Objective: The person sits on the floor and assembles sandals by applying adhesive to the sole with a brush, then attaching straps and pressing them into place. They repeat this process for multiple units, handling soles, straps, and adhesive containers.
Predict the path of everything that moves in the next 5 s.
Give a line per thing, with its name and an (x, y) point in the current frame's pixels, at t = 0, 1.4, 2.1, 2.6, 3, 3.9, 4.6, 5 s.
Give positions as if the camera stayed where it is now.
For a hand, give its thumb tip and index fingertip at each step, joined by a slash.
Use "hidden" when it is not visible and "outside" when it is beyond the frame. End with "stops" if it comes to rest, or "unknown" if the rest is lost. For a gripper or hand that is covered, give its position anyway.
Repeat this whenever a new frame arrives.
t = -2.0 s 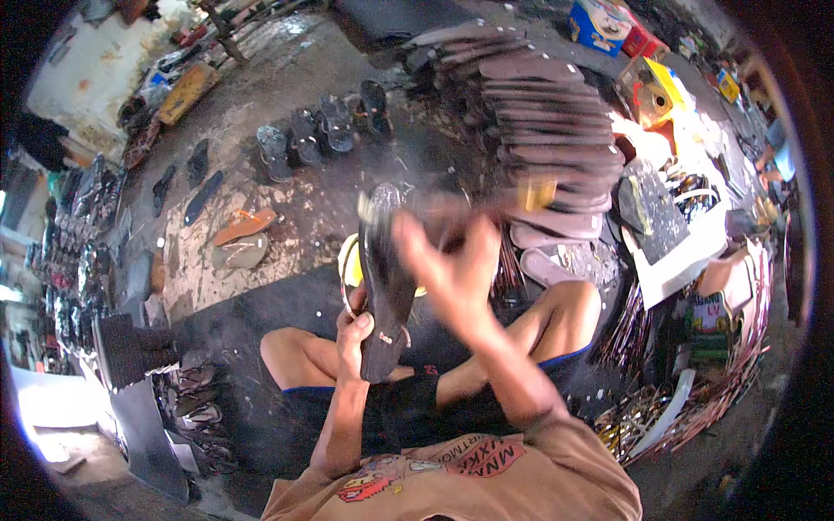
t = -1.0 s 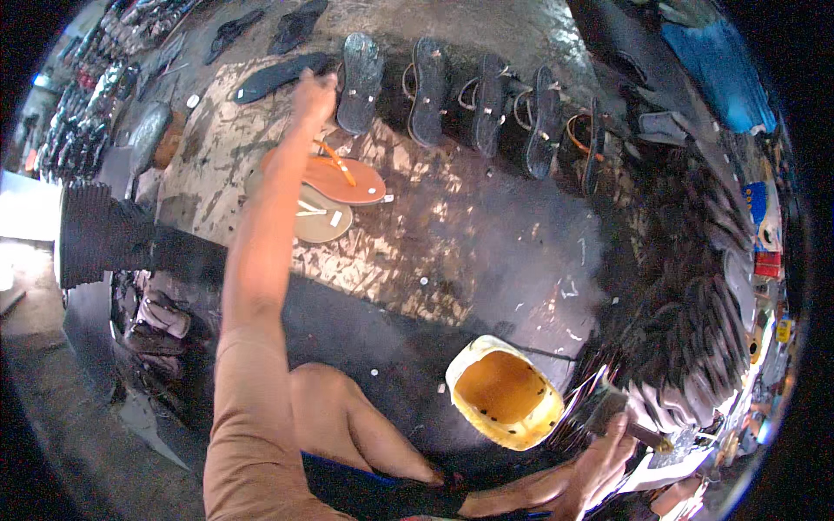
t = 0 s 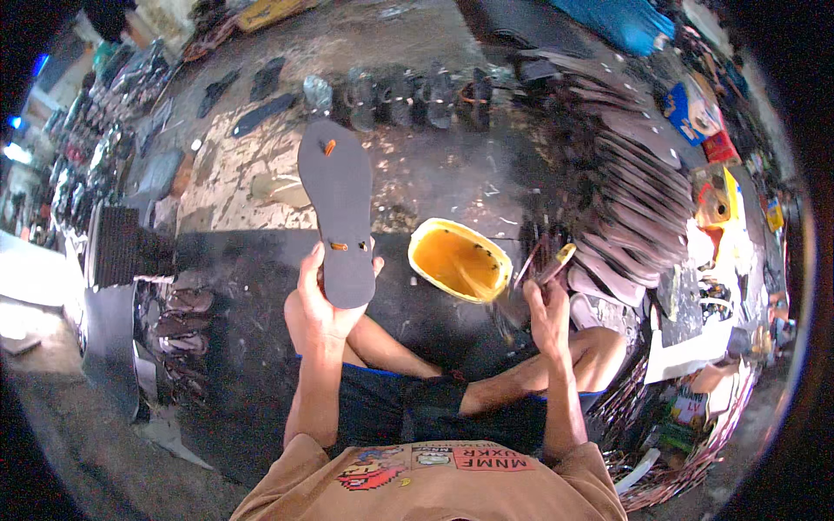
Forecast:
wooden-handled glue brush: (537, 280) (581, 253) (582, 227) (444, 399) (523, 327) (488, 361) (487, 371) (601, 224)
orange sandal with dark underside: (339, 212) (417, 244) (437, 286) (427, 244) (424, 226) (423, 224) (425, 215) (471, 286)
left hand: (313, 244)/(341, 234) (373, 276)/(401, 247) (389, 325)/(427, 291) (402, 272)/(416, 245) (394, 242)/(418, 216) (397, 245)/(424, 223) (397, 250)/(409, 210) (441, 321)/(459, 267)
right hand: (532, 285)/(534, 280) (564, 246)/(566, 224) (536, 239)/(552, 209) (435, 396)/(441, 377) (469, 340)/(476, 325) (447, 383)/(461, 362) (460, 381)/(471, 365) (560, 220)/(564, 223)

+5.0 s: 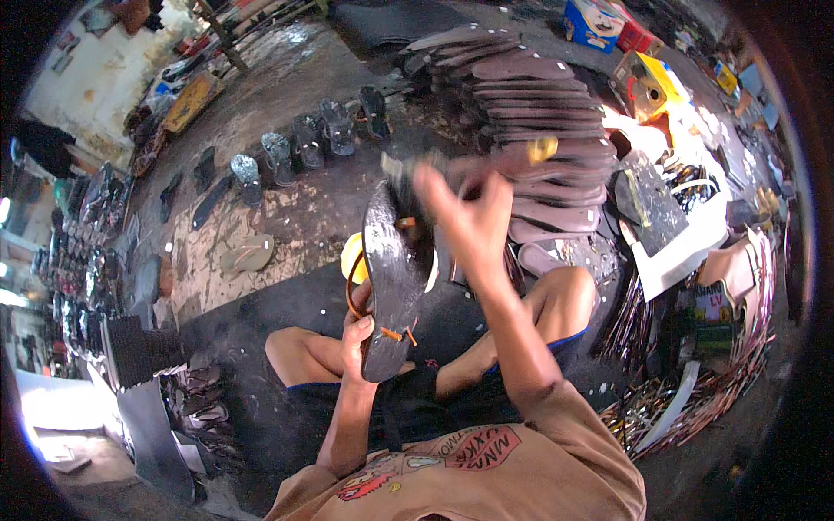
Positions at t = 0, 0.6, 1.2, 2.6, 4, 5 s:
wooden-handled glue brush: (463, 172) (429, 289) (441, 113) (411, 249) (380, 262) (398, 293)
orange sandal with dark underside: (394, 280) (340, 247) (368, 271) (219, 196) stops
tan sandal with dark underside: (246, 254) (246, 254) (246, 254) (261, 263) (360, 307) (346, 262)
left hand: (360, 317)/(370, 268) (308, 288)/(327, 258) (328, 320)/(341, 280) (246, 289)/(235, 258) (316, 331)/(347, 308) (318, 307)/(330, 258)
right hand: (411, 190)/(428, 189) (385, 306)/(405, 297) (399, 125)/(421, 135) (411, 254)/(417, 246) (362, 263)/(376, 245) (361, 332)/(370, 302)

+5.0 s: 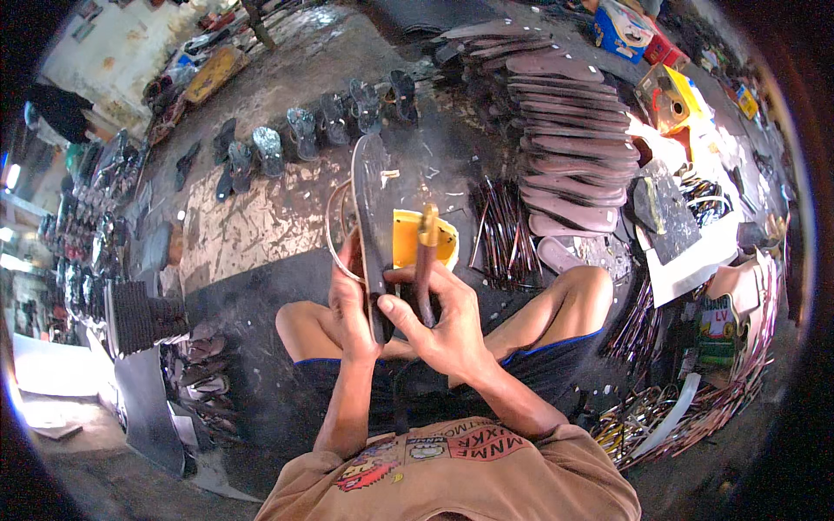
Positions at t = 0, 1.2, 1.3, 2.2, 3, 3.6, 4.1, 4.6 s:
wooden-handled glue brush: (425, 267) (399, 266) (408, 261) (469, 221) (459, 191) (443, 193) (457, 235) (397, 371)
tan sandal with dark underside: (371, 234) (361, 231) (358, 232) (358, 258) (383, 285) (393, 255) (374, 233) (362, 221)
left hand: (342, 276)/(355, 229) (373, 284)/(356, 248) (368, 283)/(353, 247) (313, 297)/(346, 264) (323, 312)/(365, 296) (337, 265)/(369, 244) (327, 265)/(349, 232) (331, 252)/(359, 232)
right hand: (385, 304)/(395, 274) (388, 293)/(398, 271) (393, 290)/(401, 276) (428, 241)/(441, 212) (430, 196)/(445, 180) (391, 241)/(405, 226) (402, 269)/(420, 254) (389, 355)/(402, 332)

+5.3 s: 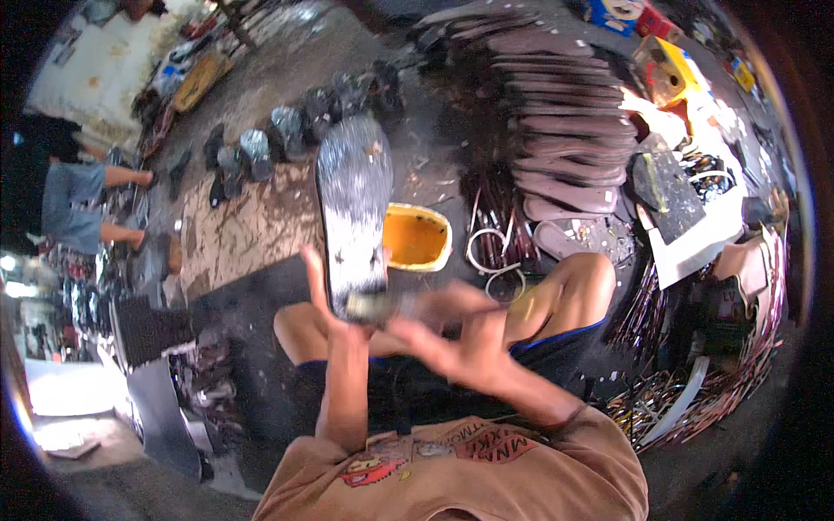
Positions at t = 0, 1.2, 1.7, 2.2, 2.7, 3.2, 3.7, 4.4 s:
wooden-handled glue brush: (430, 309) (454, 218) (425, 192) (456, 193) (445, 192) (439, 197) stops
tan sandal with dark underside: (354, 218) (193, 210) (204, 185) (199, 194) stops
black sole with white sticker: (216, 190) (216, 190) (216, 190) (223, 184) (216, 224) (238, 299) (273, 287) (296, 275)
white patterned sandal strap: (498, 266) (498, 266) (498, 266) (498, 266) (498, 266) (498, 266) (498, 201) (519, 263)
left hand: (314, 262)/(343, 235) (190, 222)/(193, 217) (208, 199)/(206, 198) (229, 198)/(225, 208) (211, 244)/(218, 252) (201, 304)/(203, 299) (237, 278)/(232, 269) (264, 266)/(259, 249)
right hand: (389, 331)/(415, 316) (486, 225)/(499, 225) (466, 207)/(478, 208) (490, 200)/(511, 198) (474, 201)/(481, 201) (521, 246)/(520, 245) (518, 229)/(523, 218) (523, 226)/(524, 216)

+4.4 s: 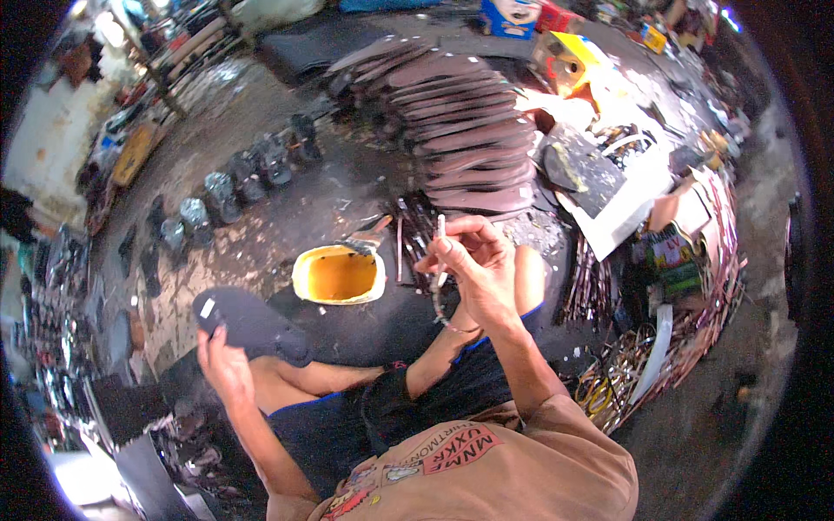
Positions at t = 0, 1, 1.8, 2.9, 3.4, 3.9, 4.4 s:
black sole with white sticker: (250, 326) (299, 300) (313, 295) (313, 284) (328, 273) (311, 281) (301, 296)
white patterned sandal strap: (440, 276) (320, 304) (334, 304) (348, 322) (362, 320) (348, 313) (339, 326)
left hand: (221, 324)/(215, 309) (318, 326)/(306, 303) (325, 322)/(310, 291) (322, 314)/(309, 278) (335, 305)/(325, 266) (326, 308)/(313, 270) (316, 322)/(307, 289)
right hand: (436, 243)/(438, 235) (328, 313)/(324, 292) (337, 311)/(335, 295) (338, 300)/(340, 291) (356, 287)/(349, 280) (348, 295)/(340, 287) (340, 304)/(332, 299)

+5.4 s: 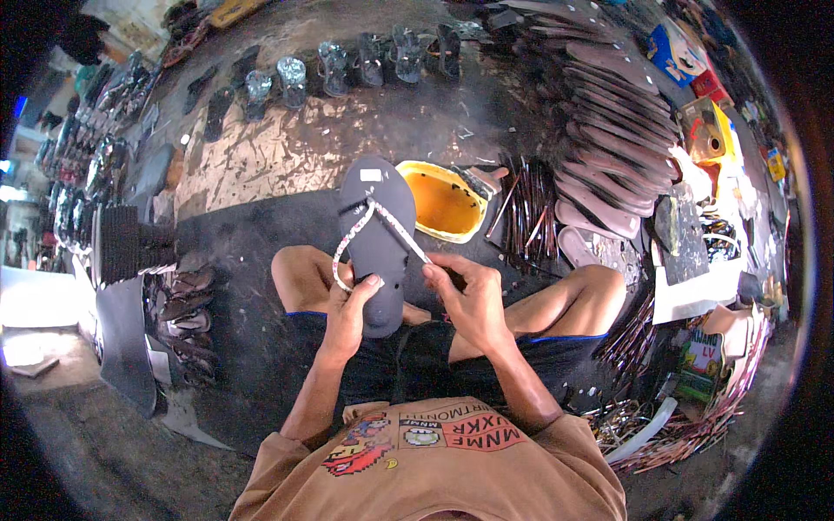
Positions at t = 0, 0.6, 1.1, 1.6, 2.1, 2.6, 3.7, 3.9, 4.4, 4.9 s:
black sole with white sticker: (377, 245) (373, 214) (376, 202) (386, 202) (392, 203) (416, 212) (384, 256) (389, 223) (393, 230) (405, 243)
white patterned sandal strap: (373, 208) (378, 165) (385, 155) (403, 164) (401, 164) (423, 155) (450, 259) (428, 254) (424, 247) (448, 254)
left hand: (375, 280)/(377, 260) (388, 263)/(377, 222) (392, 255)/(388, 227) (402, 258)/(395, 232) (408, 253)/(389, 224) (417, 243)/(424, 220) (369, 265)/(359, 224) (383, 232)/(366, 204) (395, 245)/(385, 223) (408, 260)/(395, 238)
right hand: (430, 269)/(427, 258) (443, 243)/(449, 239) (429, 252)/(434, 242) (424, 254)/(438, 247) (436, 250)/(447, 251) (470, 257)/(474, 247) (469, 236)/(464, 229) (452, 231)/(456, 213) (443, 235)/(452, 222) (435, 242)/(438, 223)

